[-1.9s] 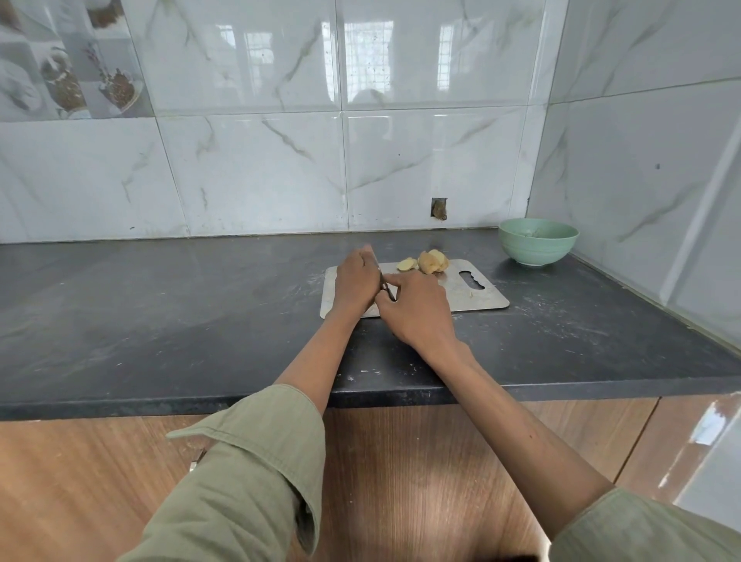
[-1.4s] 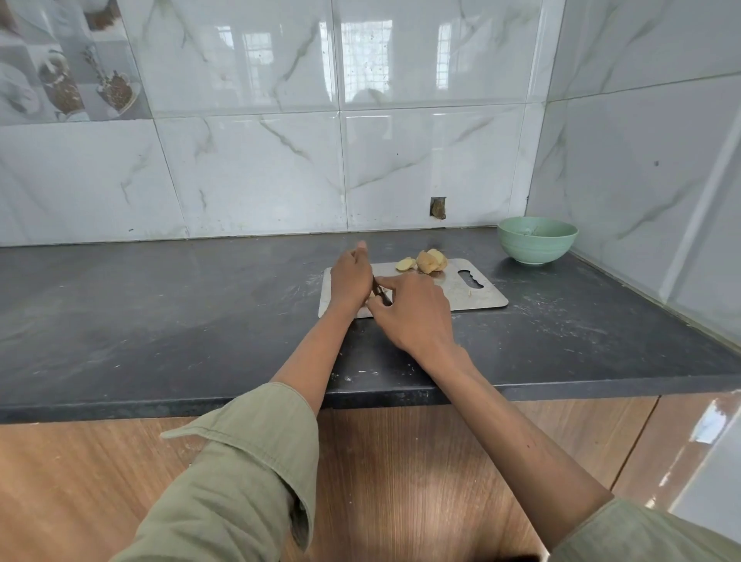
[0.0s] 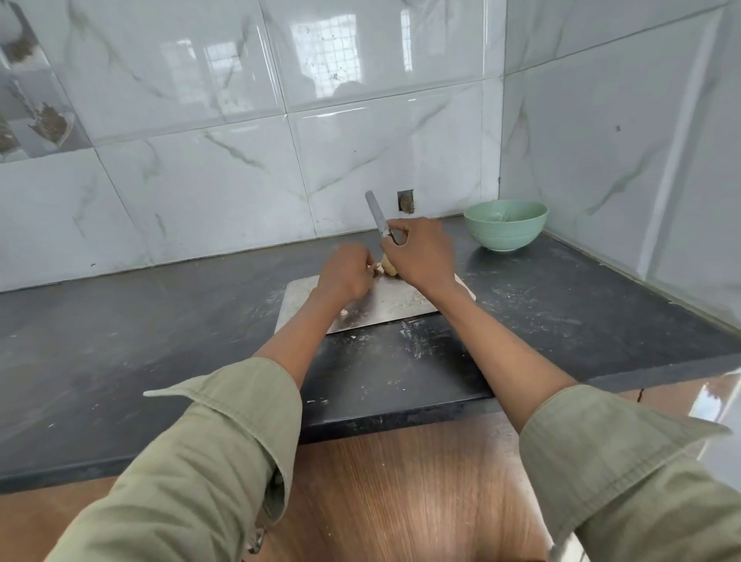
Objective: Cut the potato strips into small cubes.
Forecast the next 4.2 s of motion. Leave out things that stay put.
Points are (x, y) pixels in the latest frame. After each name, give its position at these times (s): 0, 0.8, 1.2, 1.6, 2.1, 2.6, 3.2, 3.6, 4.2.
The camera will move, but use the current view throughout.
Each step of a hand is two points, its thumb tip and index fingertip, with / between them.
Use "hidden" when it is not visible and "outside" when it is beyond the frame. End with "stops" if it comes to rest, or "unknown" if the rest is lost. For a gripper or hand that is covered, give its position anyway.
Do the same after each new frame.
small knife with black handle: (384, 229) (385, 266) (391, 298) (391, 303) (388, 304) stops
pale yellow potato slice: (377, 269) (378, 293) (376, 296) stops
left hand: (366, 269)/(368, 273) (374, 286)/(384, 289) (375, 290)/(372, 287) (380, 296)/(374, 292) (379, 297)/(373, 298) (380, 297)/(375, 300) (380, 299)/(374, 303) (381, 296)/(374, 297) (379, 296)/(373, 294)
right hand: (388, 238)/(384, 233) (393, 280)/(388, 274) (401, 307)/(394, 291) (399, 308)/(390, 290) (396, 315)/(391, 303) (395, 315)/(400, 310) (388, 312)/(395, 316) (388, 311)/(392, 304) (390, 312)/(393, 317)

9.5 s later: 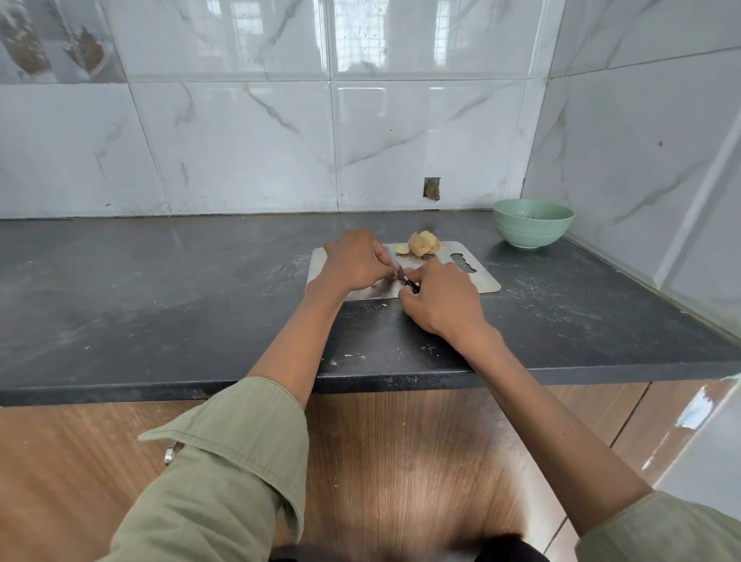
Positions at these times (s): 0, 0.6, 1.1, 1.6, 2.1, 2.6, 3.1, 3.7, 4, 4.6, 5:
small knife with black handle: (402, 276) (433, 254) (430, 260) (426, 269) (424, 270) (426, 270) (420, 273) (417, 273) stops
pale yellow potato slice: (395, 277) (404, 273) (407, 273) (407, 271) (410, 272) (414, 273) (412, 274) (409, 275) stops
left hand: (392, 274)/(393, 274) (396, 271)/(411, 259) (397, 270)/(414, 270) (396, 266)/(410, 266) (394, 274)/(407, 271) (406, 275)/(405, 272) stops
right hand: (407, 284)/(402, 285) (438, 267)/(431, 259) (433, 270)/(426, 264) (426, 275)/(425, 268) (427, 277)/(424, 271) (426, 274)/(430, 268) (419, 281)/(420, 275) (418, 279)/(420, 280) (418, 282)/(422, 284) (418, 280)/(423, 284) (417, 279)/(417, 281)

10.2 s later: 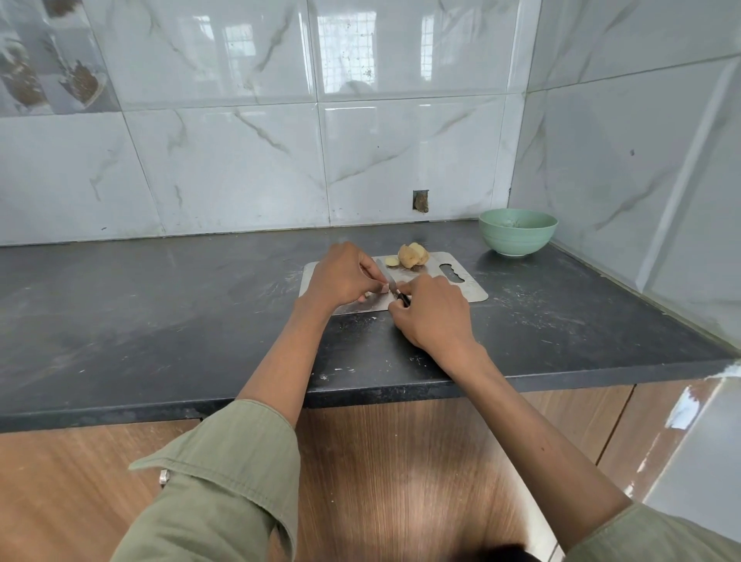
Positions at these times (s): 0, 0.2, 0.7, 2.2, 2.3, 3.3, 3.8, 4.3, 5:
small knife with black handle: (393, 286) (393, 284) (390, 286) (414, 279) (414, 280) (367, 283) (377, 276) (410, 220) (425, 222)
left hand: (383, 291)/(383, 287) (378, 293)/(381, 286) (375, 295)/(381, 287) (375, 270)/(385, 273) (378, 269)/(381, 274) (349, 243)/(361, 273) (354, 245)/(354, 273) (381, 255)/(382, 247) (387, 257)/(385, 266)
right hand: (399, 296)/(397, 292) (399, 292)/(399, 293) (397, 296)/(401, 309) (415, 286)/(425, 273) (414, 287)/(426, 277) (373, 296)/(373, 299) (382, 288)/(379, 282) (418, 233)/(415, 237) (432, 236)/(438, 248)

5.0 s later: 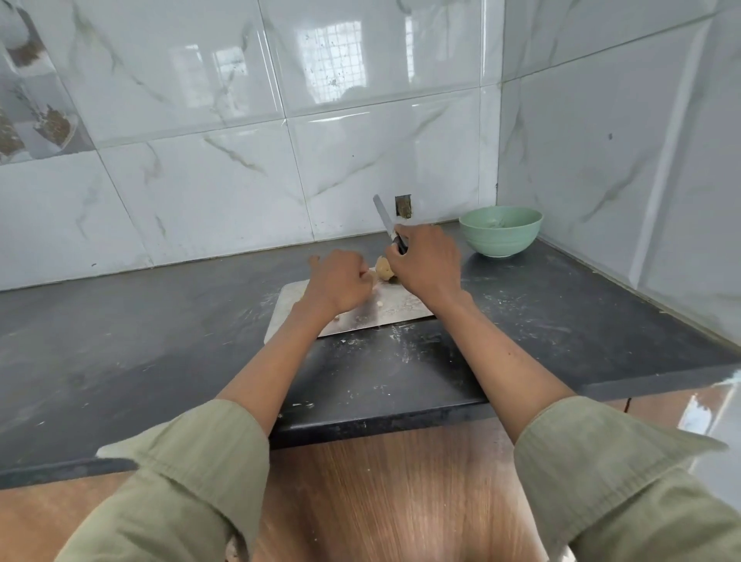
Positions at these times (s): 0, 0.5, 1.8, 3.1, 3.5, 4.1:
small knife with black handle: (393, 233) (374, 267) (381, 290) (370, 303) stops
pale yellow potato slice: (370, 272) (374, 295) (370, 298) (368, 301) stops
left hand: (361, 272)/(360, 282) (368, 290)/(364, 291) (372, 294)/(355, 298) stops
right hand: (402, 248)/(409, 259) (383, 285)/(381, 272) (389, 302)/(383, 280) (383, 317)/(389, 327) (379, 316)/(385, 321) (376, 311)/(377, 313)

